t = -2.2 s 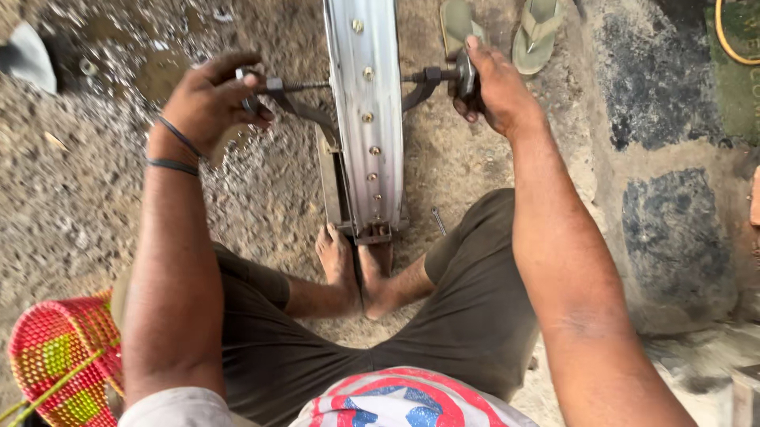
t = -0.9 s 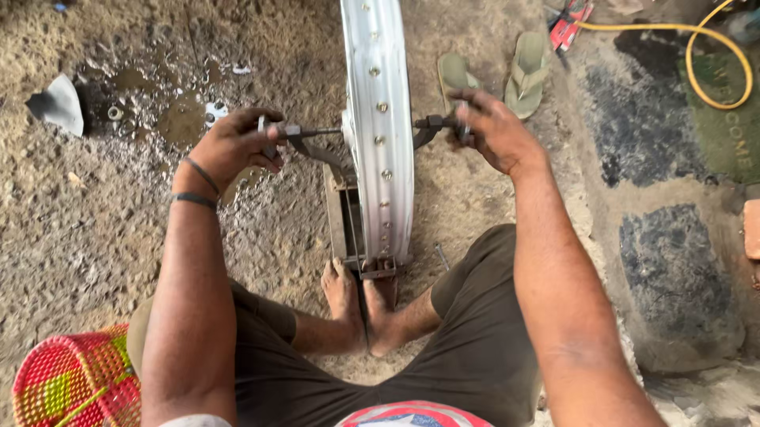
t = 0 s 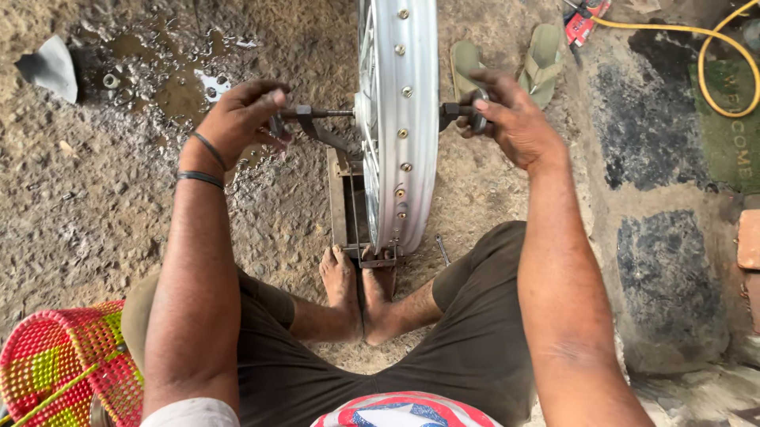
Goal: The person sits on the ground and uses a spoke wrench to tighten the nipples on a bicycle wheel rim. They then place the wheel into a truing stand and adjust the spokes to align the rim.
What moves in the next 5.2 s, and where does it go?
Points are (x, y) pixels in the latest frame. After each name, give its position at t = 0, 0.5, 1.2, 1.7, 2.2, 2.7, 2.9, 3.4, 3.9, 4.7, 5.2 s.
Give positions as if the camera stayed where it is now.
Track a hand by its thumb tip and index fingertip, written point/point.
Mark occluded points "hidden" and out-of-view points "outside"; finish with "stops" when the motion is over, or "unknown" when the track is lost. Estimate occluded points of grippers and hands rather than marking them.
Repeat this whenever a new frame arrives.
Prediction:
silver spoked wheel rim: (398, 113) (403, 114) (396, 109) (392, 118) (350, 128) (357, 118) (355, 117) (401, 126) (402, 124) stops
metal truing stand with knobs: (350, 178) (352, 179) (349, 176) (351, 175) (428, 190) (428, 185) (419, 184) (340, 192) (347, 188) stops
left hand: (277, 84)/(288, 93) (283, 100)/(294, 86) (287, 93)/(295, 84) (301, 71)/(295, 85) (291, 89)/(271, 107) (287, 74)/(279, 92) (282, 83)/(275, 90) (297, 95)/(285, 106) (292, 93)/(284, 100) (289, 89)/(282, 93) (299, 90)/(288, 97)
right hand: (479, 94)/(477, 86) (481, 92)/(479, 72) (484, 80)/(476, 80) (453, 135)/(479, 116) (466, 127)/(478, 125) (464, 94)/(477, 112) (449, 128)/(472, 120) (456, 115)/(462, 124) (447, 105)/(460, 124) (456, 97)/(465, 119) (457, 107)/(477, 118)

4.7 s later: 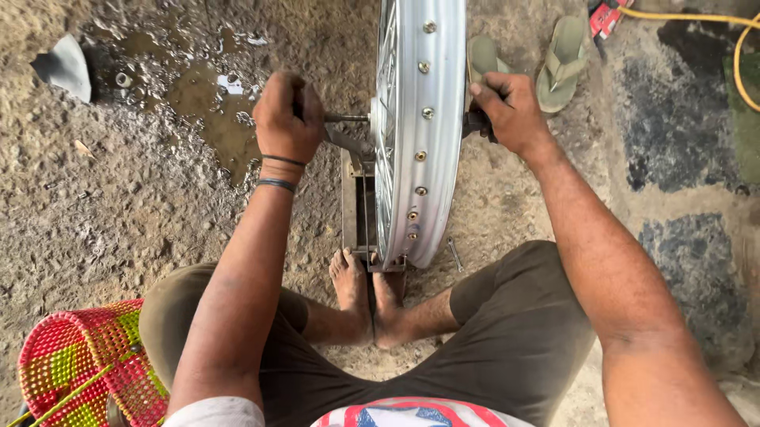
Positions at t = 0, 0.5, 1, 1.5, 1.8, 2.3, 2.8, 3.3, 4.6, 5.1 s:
left hand: (307, 82)/(299, 87) (315, 84)/(304, 91) (315, 80)/(302, 84) (321, 69)/(301, 83) (323, 77)/(302, 85) (318, 72)/(302, 78) (315, 68)/(295, 58) (309, 68)/(290, 57) (310, 67)/(295, 76) (318, 79)/(308, 79)
right hand: (472, 91)/(480, 113) (473, 101)/(493, 112) (461, 113)/(485, 116) (477, 87)/(490, 106) (466, 116)/(487, 114) (471, 92)/(495, 110) (472, 86)/(490, 106) (467, 99)/(491, 107) (467, 97)/(485, 107) (463, 99)/(472, 93)

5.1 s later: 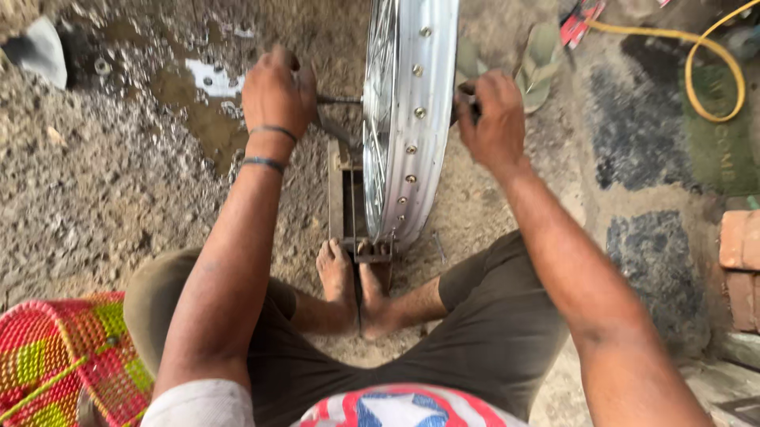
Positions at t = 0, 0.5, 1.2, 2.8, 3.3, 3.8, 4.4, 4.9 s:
silver spoked wheel rim: (407, 104) (416, 103) (398, 105) (558, 86) hidden hidden (360, 129) (360, 129)
left hand: (308, 67)/(297, 66) (359, 107)/(355, 112) (363, 104)/(367, 104) (437, 132)/(381, 41) unknown
right hand: (457, 95)/(467, 89) (428, 119)/(438, 101) outside (406, 200)/(410, 194) (405, 203)/(411, 195) (403, 238)/(398, 217) (393, 208)/(400, 214) (394, 209)/(388, 199)

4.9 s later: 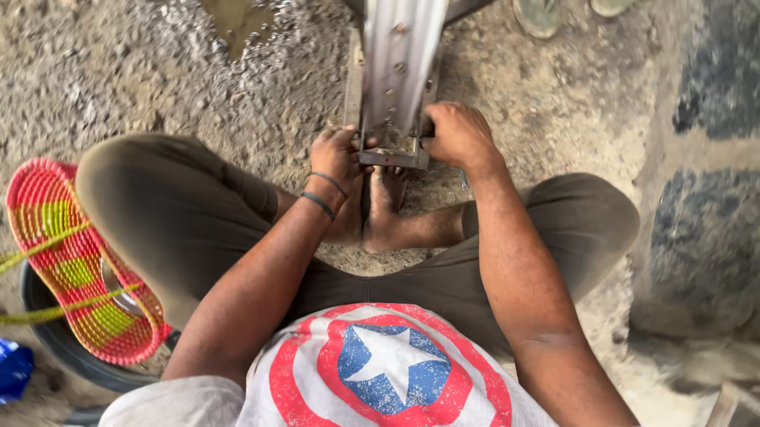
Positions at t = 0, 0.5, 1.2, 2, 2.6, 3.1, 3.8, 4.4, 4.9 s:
left hand: (349, 121)/(352, 130) (365, 91)/(366, 101) (397, 129)/(406, 134) (389, 131)/(393, 139) (393, 127)/(396, 136) (386, 124)/(394, 133) (386, 120)/(405, 141) (404, 109)/(428, 125) (408, 111)/(418, 120)
right hand: (435, 146)/(430, 134) (434, 127)/(437, 111) (459, 153)/(461, 138) (462, 151)/(458, 127) (460, 152)/(456, 130) (458, 151)/(453, 128) (469, 123)/(473, 110) (461, 87)/(464, 77) (460, 97)/(465, 75)

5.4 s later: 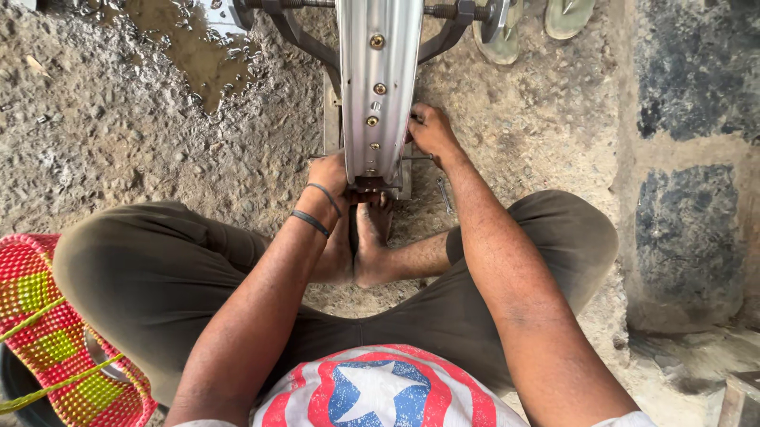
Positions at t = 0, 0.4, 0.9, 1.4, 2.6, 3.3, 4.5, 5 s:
right hand: (407, 123)/(410, 109) (402, 126)/(412, 99) (402, 114)/(408, 106) (404, 108)/(402, 116) (411, 116)/(404, 119) (410, 110)/(401, 111) (400, 111)/(393, 113) (407, 116)/(400, 117)

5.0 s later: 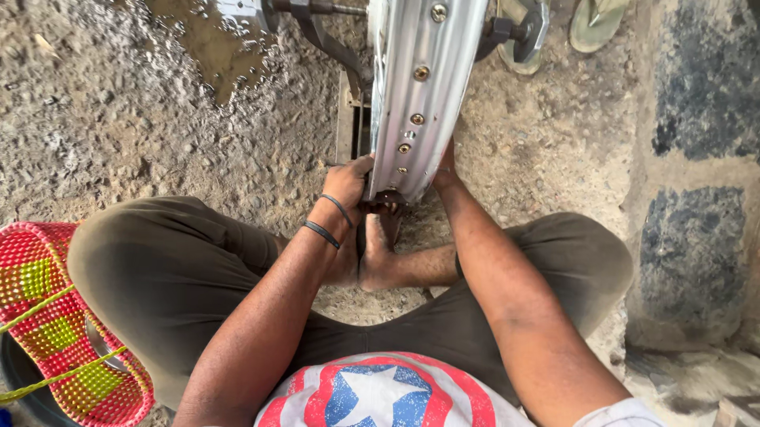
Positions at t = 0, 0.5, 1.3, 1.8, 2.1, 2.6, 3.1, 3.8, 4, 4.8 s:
silver spoked wheel rim: (422, 71) (422, 71) (422, 71) (422, 71) (422, 71) (428, 57) (478, 37) (447, 27) (387, 90) (400, 63)
metal truing stand with knobs: (356, 110) (356, 110) (356, 110) (356, 110) (356, 110) (381, 150) (420, 150) (387, 163) (396, 151) (401, 127)
left hand: (369, 157)/(380, 166) (370, 157)/(380, 167) (367, 162)/(379, 165) (369, 149)/(377, 161) (395, 159)/(399, 169) (413, 149)/(421, 170) (405, 146)/(407, 154) (372, 163)/(356, 167) (321, 159)/(317, 150) outside
right hand: (426, 122)/(417, 121) (424, 128)/(415, 127) (418, 132)/(410, 132) (445, 164)/(441, 163) (462, 105)/(460, 102) outside/(542, 3) (575, 39)/(586, 40) (505, 99)/(532, 71) (419, 180)/(425, 158) (400, 166)/(400, 154)

